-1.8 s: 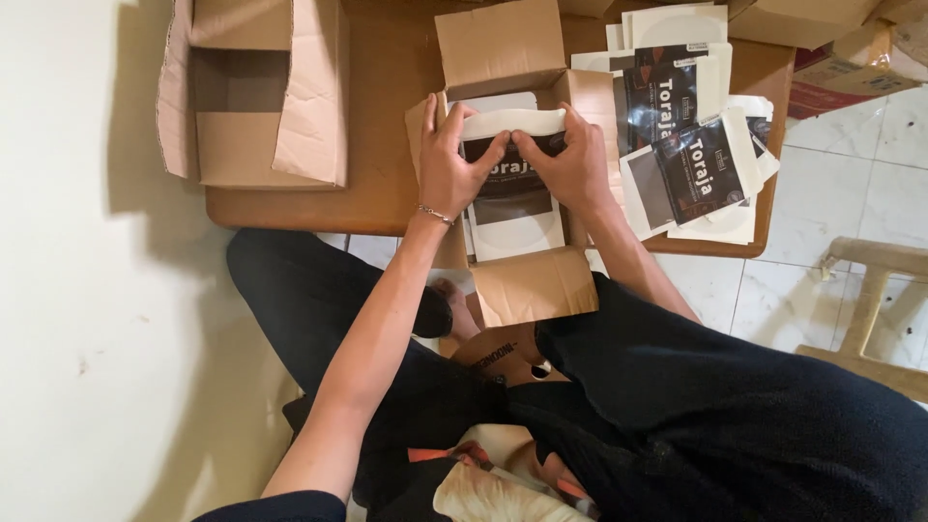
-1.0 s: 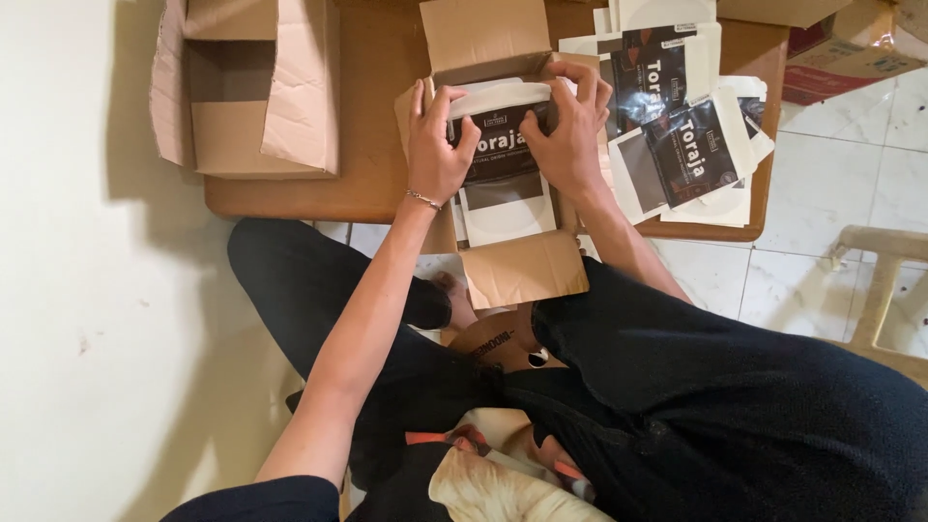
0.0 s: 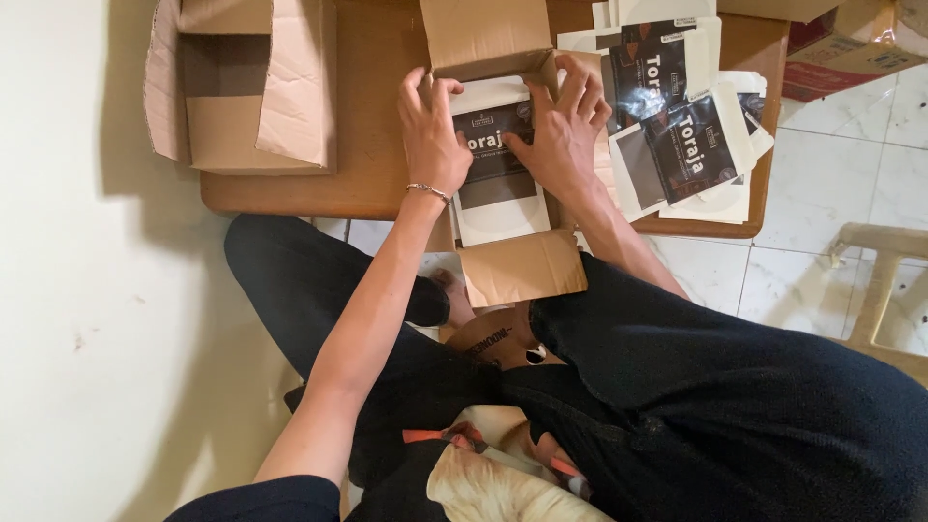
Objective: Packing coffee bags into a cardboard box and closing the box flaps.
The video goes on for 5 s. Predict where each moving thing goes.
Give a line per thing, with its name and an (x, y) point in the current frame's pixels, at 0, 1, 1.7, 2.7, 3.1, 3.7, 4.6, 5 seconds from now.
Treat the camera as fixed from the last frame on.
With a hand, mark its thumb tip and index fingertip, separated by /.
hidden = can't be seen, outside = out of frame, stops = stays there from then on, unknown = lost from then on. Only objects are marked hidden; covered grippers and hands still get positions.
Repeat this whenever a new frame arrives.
left hand: (447, 139)/(456, 95) (479, 137)/(444, 101) (485, 137)/(439, 102) (485, 138)/(445, 95) (477, 143)/(446, 100) (475, 144)/(447, 99) (495, 138)/(460, 87) (488, 145)/(463, 93)
right hand: (510, 136)/(531, 82) (509, 132)/(538, 105) (508, 135)/(538, 105) (511, 135)/(539, 105) (512, 136)/(546, 111) (509, 133)/(549, 123) (536, 119)/(550, 110) (534, 130)/(551, 104)

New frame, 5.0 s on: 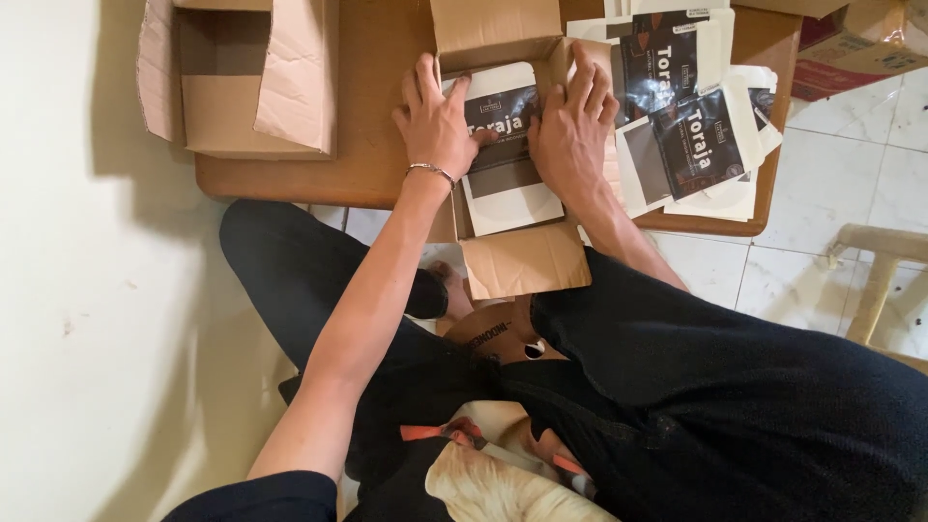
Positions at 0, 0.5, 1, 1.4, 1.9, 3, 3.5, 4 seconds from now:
left hand: (489, 136)/(464, 81) (487, 135)/(461, 84) (485, 132)/(458, 87) (486, 136)/(457, 89) (476, 113)/(456, 84) (473, 93)/(461, 62) (474, 86)/(468, 59) (475, 107)/(476, 69)
right hand: (537, 122)/(555, 96) (536, 120)/(550, 107) (531, 121)/(549, 104) (539, 114)/(565, 66) (579, 136)/(638, 76) (604, 138)/(651, 80) (587, 155)/(631, 82) (545, 226)/(571, 124)

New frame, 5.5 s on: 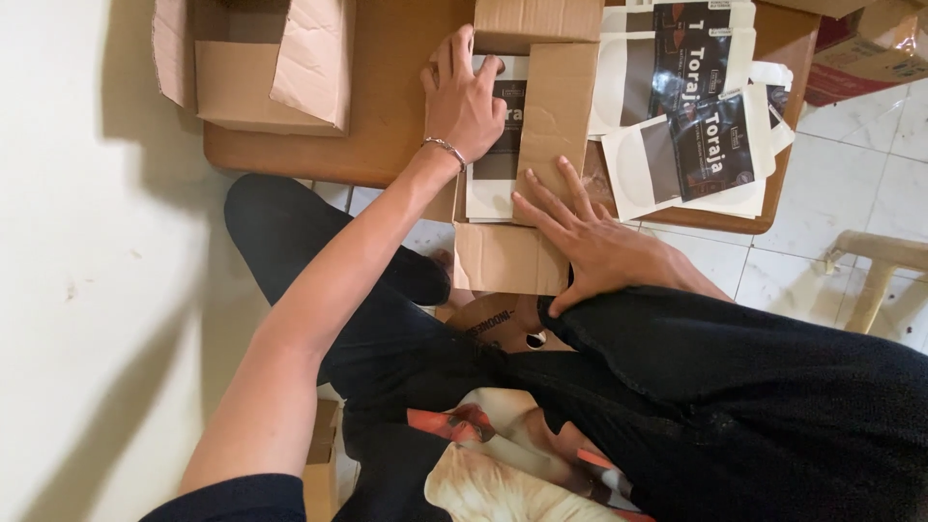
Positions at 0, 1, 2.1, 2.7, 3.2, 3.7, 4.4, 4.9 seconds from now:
small brown cardboard box: (522, 142) (513, 134) (510, 133) (533, 126) (540, 130) (543, 132) (544, 125) (551, 121)
stack of flat Toraja coffee packets: (499, 139) (645, 29) stops
left hand: (489, 98)/(493, 73) (442, 111)/(420, 51) (449, 132)/(415, 92) (509, 122)/(493, 66) (554, 135)/(526, 80) (549, 143)/(526, 91) stops
right hand: (552, 314)/(518, 196) (562, 216)/(559, 160) (503, 186)/(536, 144) (509, 180)/(542, 140) (549, 137)/(580, 51) (558, 124)/(598, 35) (580, 76)/outside (610, 84)/outside

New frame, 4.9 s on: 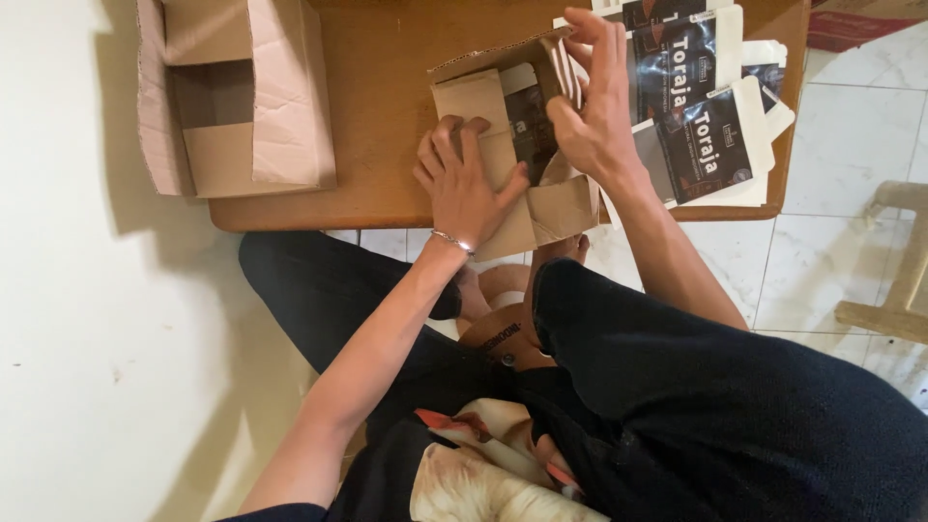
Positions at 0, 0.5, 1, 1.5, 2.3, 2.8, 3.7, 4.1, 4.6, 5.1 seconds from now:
small brown cardboard box: (515, 149) (511, 146) (511, 147) (513, 153) (514, 159) (511, 159) (505, 165) (493, 167) (479, 173) (473, 180)
left hand: (526, 166)/(484, 122) (524, 166)/(484, 124) (524, 166)/(485, 124) (525, 166)/(487, 123) (530, 169)/(472, 119) (504, 155)/(491, 119) (518, 164)/(508, 110) (470, 166)/(448, 106) (450, 159)/(405, 101) (445, 172)/(397, 115)
right hand: (568, 105)/(565, 15) (591, 98)/(572, 18) (594, 91)/(569, 12) (592, 98)/(563, 41) (542, 84)/(535, 73) (528, 122)/(537, 42) (551, 191)/(575, 118) (541, 185)/(562, 129) (519, 215)/(545, 132) (517, 213)/(535, 135)

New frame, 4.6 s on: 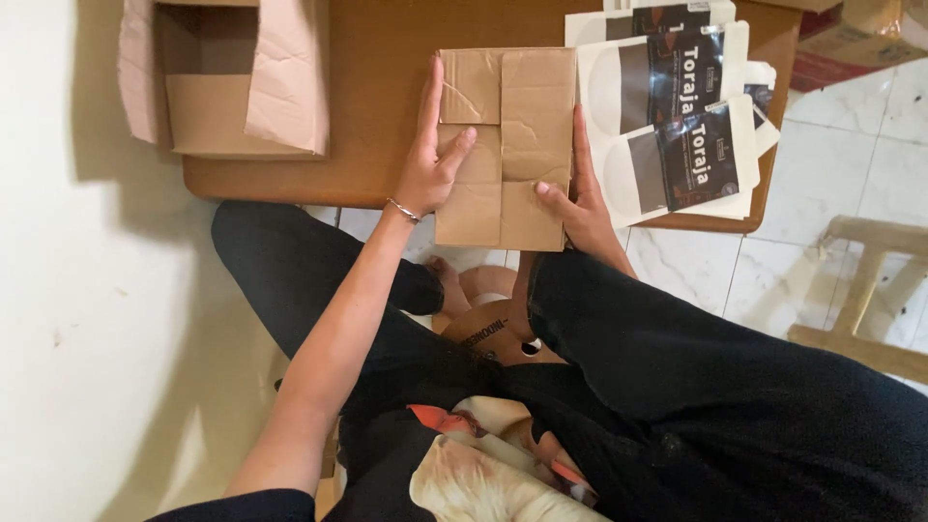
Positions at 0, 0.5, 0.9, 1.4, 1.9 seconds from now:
small brown cardboard box: (505, 148) (497, 155) (501, 158) (501, 173) (490, 182)
left hand: (475, 133)/(440, 67) (470, 145)/(430, 80) (451, 169)/(424, 115) (472, 231)/(426, 151) (462, 220)/(422, 165)
right hand: (540, 193)/(574, 114) (537, 192)/(564, 115) (544, 185)/(574, 124) (560, 186)/(572, 141) (638, 282)/(642, 226)

